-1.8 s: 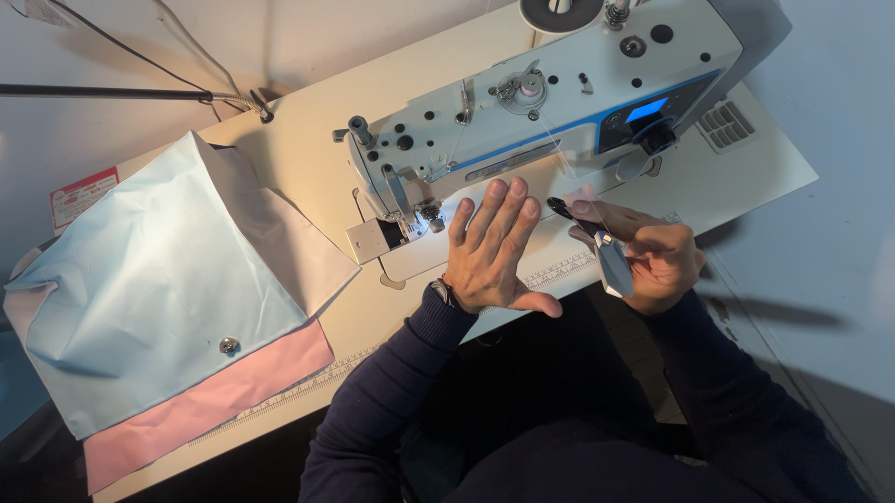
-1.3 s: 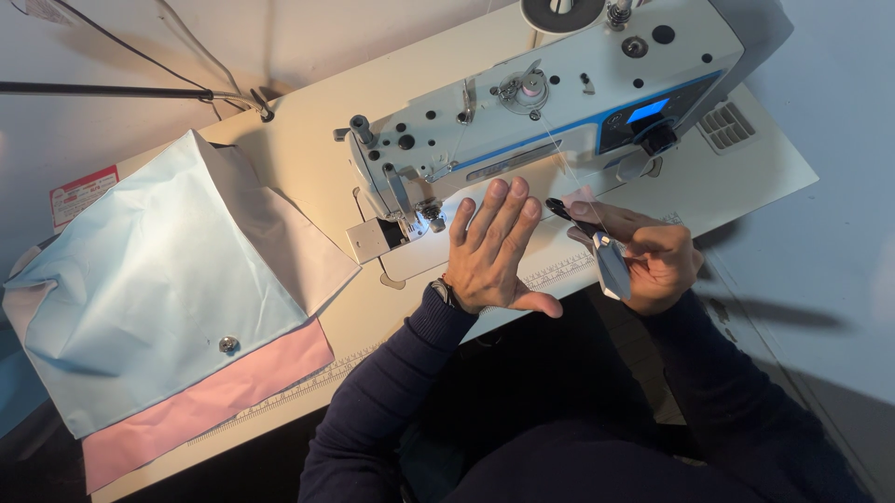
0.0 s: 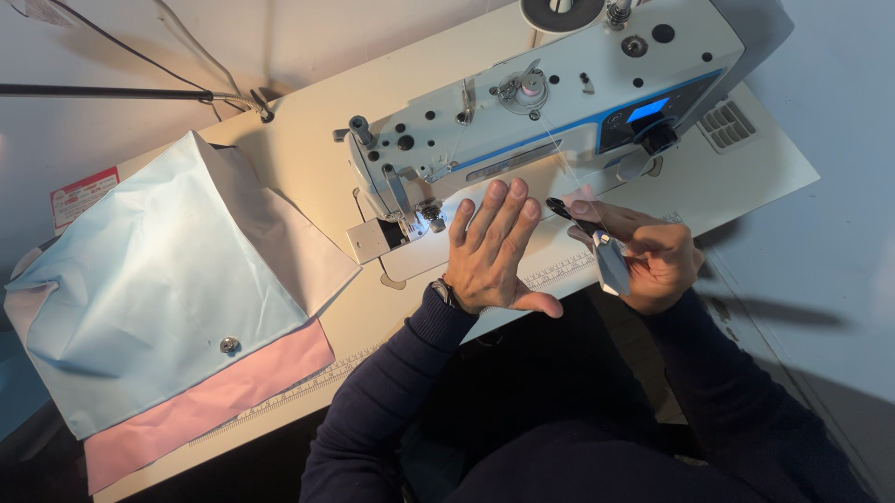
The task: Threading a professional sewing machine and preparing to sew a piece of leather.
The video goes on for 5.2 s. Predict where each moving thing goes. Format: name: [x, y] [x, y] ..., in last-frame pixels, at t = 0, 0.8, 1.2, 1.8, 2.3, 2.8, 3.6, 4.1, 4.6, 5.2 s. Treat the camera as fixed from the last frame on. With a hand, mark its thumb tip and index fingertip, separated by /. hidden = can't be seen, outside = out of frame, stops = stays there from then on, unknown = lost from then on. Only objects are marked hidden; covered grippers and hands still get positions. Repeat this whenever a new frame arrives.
black-handled scissors: [600, 240] [597, 240] [595, 241] [596, 239] [579, 225] [565, 221] [600, 255] [617, 257] [574, 216] [566, 219]
thin pale pink thread: [565, 159] [564, 161] [562, 159] [558, 160] [542, 194] [545, 186] [541, 195] hidden hidden [451, 222]
right hand: [589, 235]/[629, 238] [585, 234]/[631, 232] [586, 235]/[628, 234] [582, 226]/[629, 230] [592, 251]/[606, 219] [596, 246]/[598, 226] [675, 285]/[620, 293] [662, 299]/[625, 281] [586, 226]/[586, 206] [458, 223]/[452, 228]

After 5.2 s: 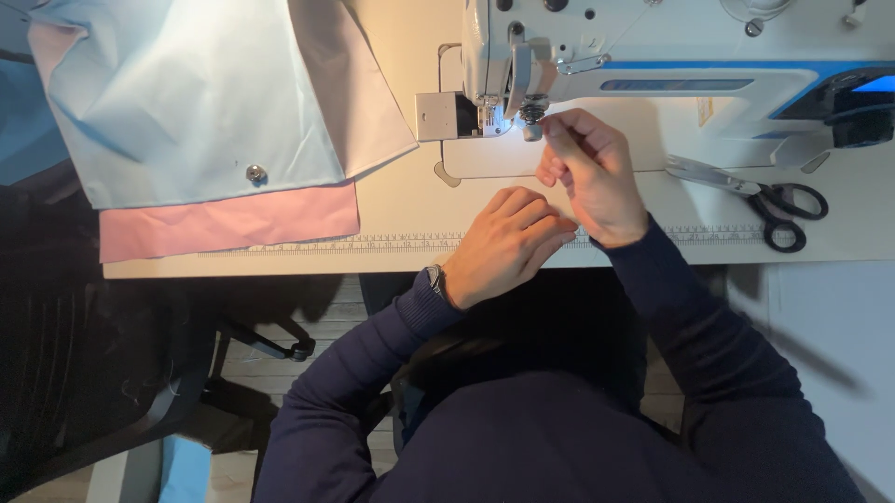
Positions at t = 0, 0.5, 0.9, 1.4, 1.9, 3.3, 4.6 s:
thin pale pink thread: [544, 122] [503, 135] [513, 140] [471, 157] [498, 167] [521, 59] [503, 118]
left hand: [566, 240]/[569, 229] [550, 265]/[546, 241] [451, 251]/[437, 218] [452, 163]/[452, 160] [505, 126]/[504, 133] [483, 112]/[492, 110] [489, 127]/[481, 117]
right hand: [553, 126]/[541, 130] [513, 139]/[500, 146] [531, 150]/[516, 151] [494, 166]/[486, 163] [493, 217]/[490, 211] [554, 34]/[555, 22] [621, 144]/[618, 139]

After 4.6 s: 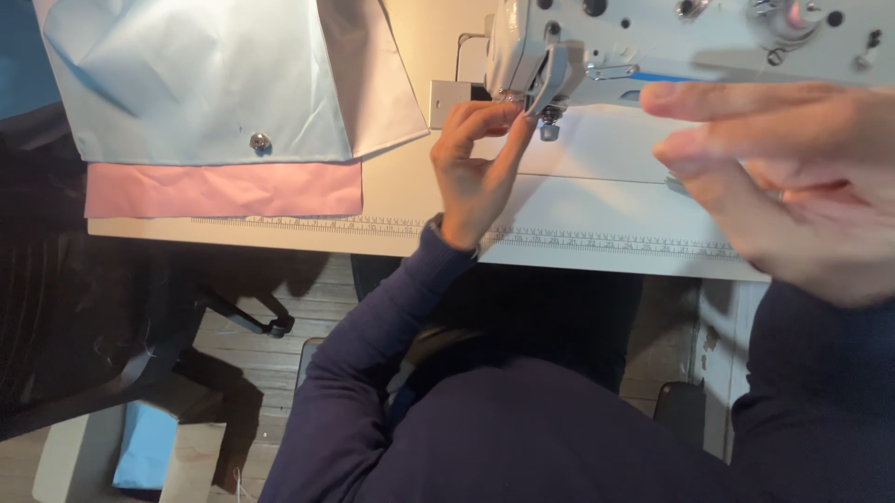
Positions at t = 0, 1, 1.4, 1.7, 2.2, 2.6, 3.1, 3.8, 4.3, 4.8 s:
thin pale pink thread: [538, 112] [538, 312] [537, 306] [512, 225] [528, 237] [514, 216] [496, 182] [451, 143] [468, 131] [477, 121]
left hand: [524, 120]/[517, 109] [523, 398]/[527, 390] [576, 420]/[600, 407] [530, 275]/[552, 244] [531, 259]/[531, 251] [532, 236]/[547, 217] [500, 175]/[526, 155] [456, 122]/[462, 98] [474, 104]/[481, 76] [482, 98]/[492, 70]
right hand: [680, 144]/[682, 138] [710, 292]/[655, 304] [679, 331]/[669, 258] [562, 248]/[548, 236] [585, 241]/[577, 217] [553, 228]/[527, 203] [544, 187]/[537, 168] [547, 98]/[544, 73] stops

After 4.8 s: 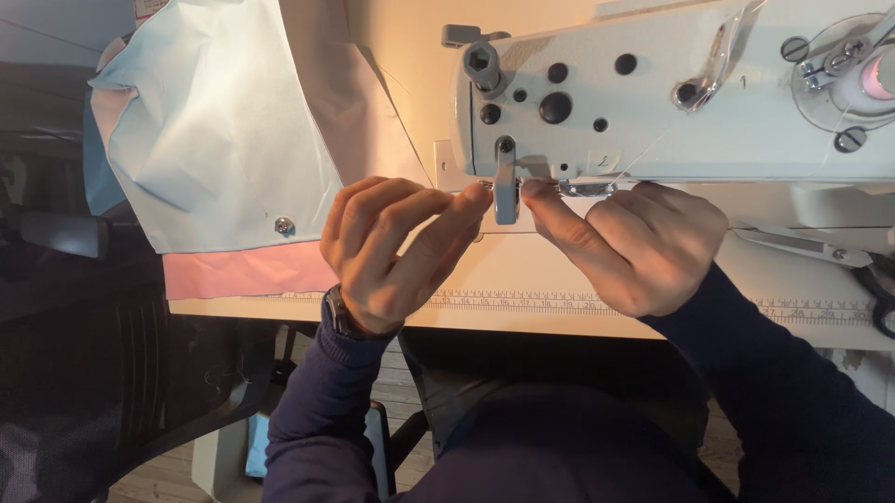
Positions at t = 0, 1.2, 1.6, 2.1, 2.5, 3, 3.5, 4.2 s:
thin pale pink thread: [496, 187] [352, 203] [457, 191] [508, 167] [545, 173] [530, 154] [526, 144] [557, 321]
left hand: [477, 198]/[476, 183] [206, 281]/[230, 274] [267, 289]/[247, 291] [369, 306]/[355, 321] [395, 320]/[381, 331] [434, 338]/[420, 336] [436, 340]/[420, 342] [533, 306]/[561, 272]
right hand: [550, 199]/[533, 186] [580, 294]/[583, 268] [586, 273]/[593, 261] [519, 170]/[492, 195] [555, 173]/[536, 203] [549, 146]/[524, 162] [536, 145]/[509, 155] [577, 305]/[563, 318]

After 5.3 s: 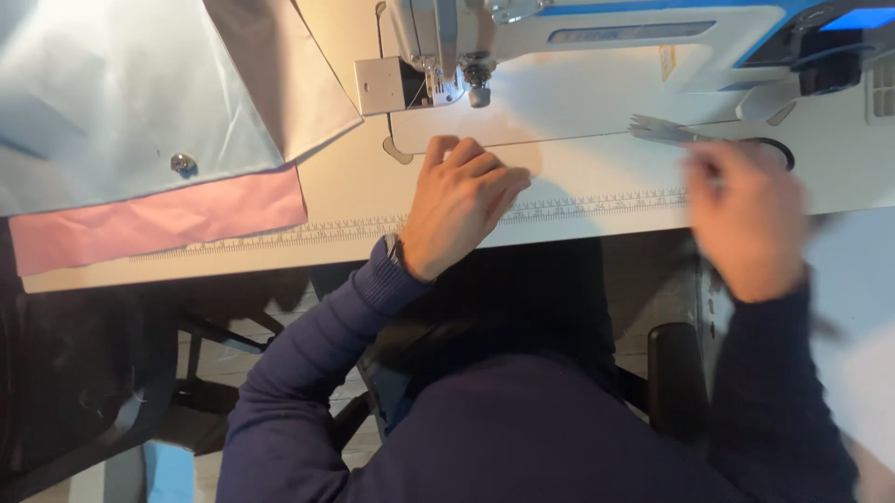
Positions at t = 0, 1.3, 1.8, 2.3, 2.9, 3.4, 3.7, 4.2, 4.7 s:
black-handled scissors: [702, 141] [545, 258] [717, 166] [697, 120] stops
thin pale pink thread: [473, 147] [500, 189] [453, 179] [421, 168] [441, 205] [442, 197] [442, 191] [418, 55] hidden
left hand: [521, 188]/[522, 178] [480, 211]/[492, 178] [444, 198]/[447, 179] [400, 190]/[398, 171] [440, 223]/[437, 206] [443, 224]/[418, 184] [441, 201]/[433, 189] [405, 67]/[399, 65] outside
right hand: [681, 174]/[687, 160] [567, 300]/[569, 335] [710, 232]/[763, 226] [576, 245]/[601, 211] [468, 213]/[462, 175] [466, 199]/[451, 188] [465, 199]/[449, 184] [556, 167]/[547, 147] [639, 161]/[639, 149]

